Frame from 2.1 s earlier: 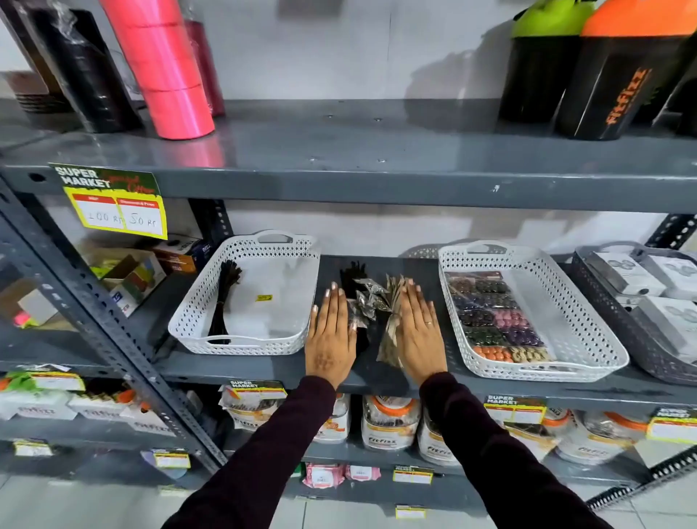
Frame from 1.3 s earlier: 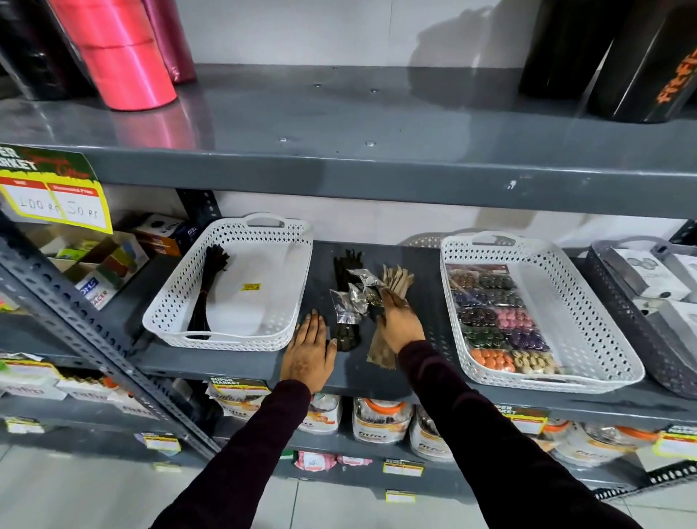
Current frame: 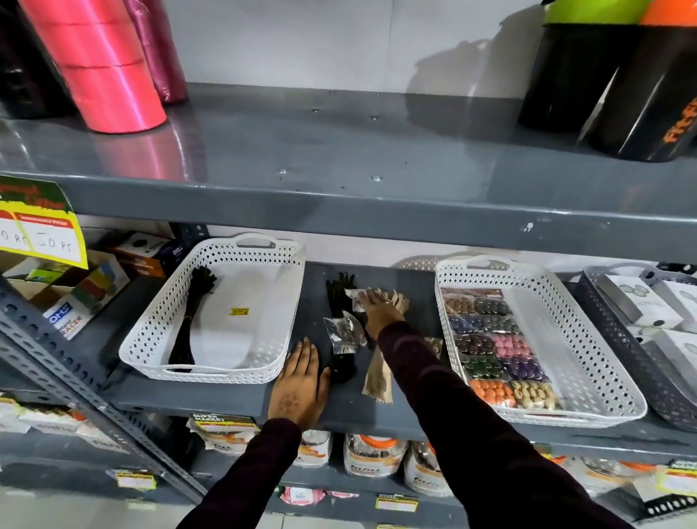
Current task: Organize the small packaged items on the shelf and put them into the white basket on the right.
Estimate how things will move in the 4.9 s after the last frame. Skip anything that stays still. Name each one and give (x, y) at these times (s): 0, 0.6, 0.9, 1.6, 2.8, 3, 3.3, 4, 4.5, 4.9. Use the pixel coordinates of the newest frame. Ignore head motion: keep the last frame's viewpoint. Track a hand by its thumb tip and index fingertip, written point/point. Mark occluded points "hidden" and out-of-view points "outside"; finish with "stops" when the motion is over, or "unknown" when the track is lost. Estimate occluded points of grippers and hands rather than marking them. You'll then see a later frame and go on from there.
beige cable tie bundle: (379, 360) (379, 360) (379, 360) (379, 360) (379, 360) (379, 360) (384, 327) (363, 327) (368, 333) (368, 333)
small packet of metallic buttons: (358, 298) (424, 324) stops
small packet with blue and silver buttons: (354, 328) (354, 328) (354, 331) (412, 342) (411, 361) stops
small packet of silver buttons: (340, 336) (340, 336) (340, 336) (340, 336) (420, 340) (422, 341) (424, 343) (424, 343) (422, 340) (420, 346)
left hand: (322, 362)/(308, 358) (325, 370)/(310, 357) (325, 366)/(309, 359) (324, 368)/(310, 358) (323, 362)/(309, 360) (323, 361)/(310, 360) (321, 361)/(308, 361) (320, 377)/(306, 363) (325, 378)/(310, 356) (372, 391)/(353, 354)
right hand: (373, 314)/(364, 288) (412, 339)/(414, 321) (359, 327)/(369, 317) (410, 340)/(424, 318) (412, 332)/(420, 306) (395, 332)/(413, 318) (378, 345)/(378, 318) (364, 323)/(367, 303) (407, 370)/(405, 353) (417, 419)/(413, 399)

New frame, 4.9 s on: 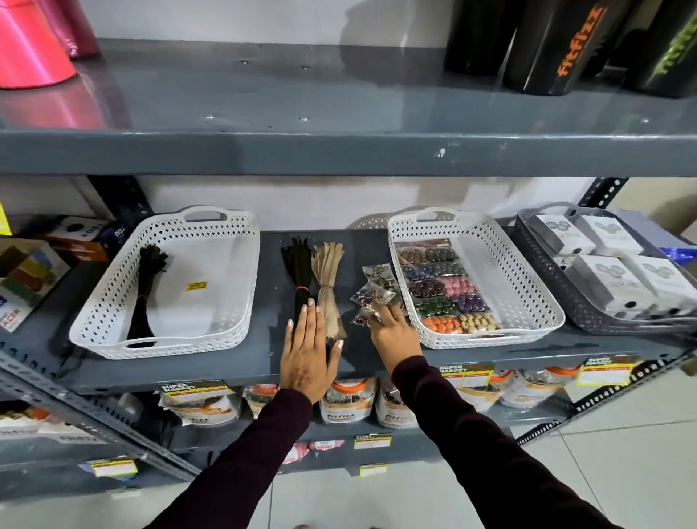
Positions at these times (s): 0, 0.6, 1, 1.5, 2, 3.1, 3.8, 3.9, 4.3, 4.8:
small packet of gold buttons: (390, 303) (390, 303) (390, 303) (390, 303) (390, 303) (381, 304) (432, 306) stops
small packet of metallic buttons: (378, 273) (378, 273) (378, 273) (378, 273) (378, 273) (378, 273) (378, 273) (378, 273) (371, 270) (362, 292)
small packet with blue and silver buttons: (364, 310) (364, 310) (364, 310) (356, 283) (472, 320) (478, 323) stops
small packet of silver buttons: (377, 294) (439, 296) (438, 321) stops
right hand: (379, 359)/(374, 342) (446, 303)/(439, 295) (435, 282)/(434, 300) (367, 286)/(364, 285) (478, 322)/(469, 318) (387, 316)/(383, 297) (416, 311)/(410, 292) (413, 309)/(406, 292) (375, 277)/(379, 268) (369, 299)/(370, 289)

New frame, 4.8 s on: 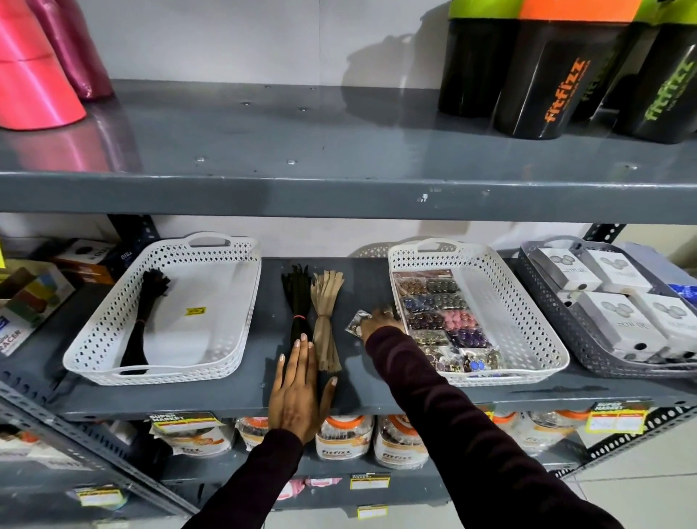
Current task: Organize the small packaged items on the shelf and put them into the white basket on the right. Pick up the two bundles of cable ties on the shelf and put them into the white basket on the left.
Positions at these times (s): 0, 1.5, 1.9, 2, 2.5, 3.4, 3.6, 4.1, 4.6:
beige cable tie bundle: (323, 319) (323, 319) (293, 300) (283, 295) (243, 271) (183, 321) stops
dark green cable tie bundle: (300, 312) (300, 312) (300, 312) (300, 312) (300, 312) (293, 314) (289, 306) (242, 320) (223, 322)
small packet of metallic buttons: (360, 323) (408, 304) (471, 337) stops
left hand: (330, 375)/(307, 347) (319, 356)/(295, 329) (203, 340)/(175, 325) unknown
right hand: (367, 330)/(368, 320) (395, 306)/(405, 300) unknown

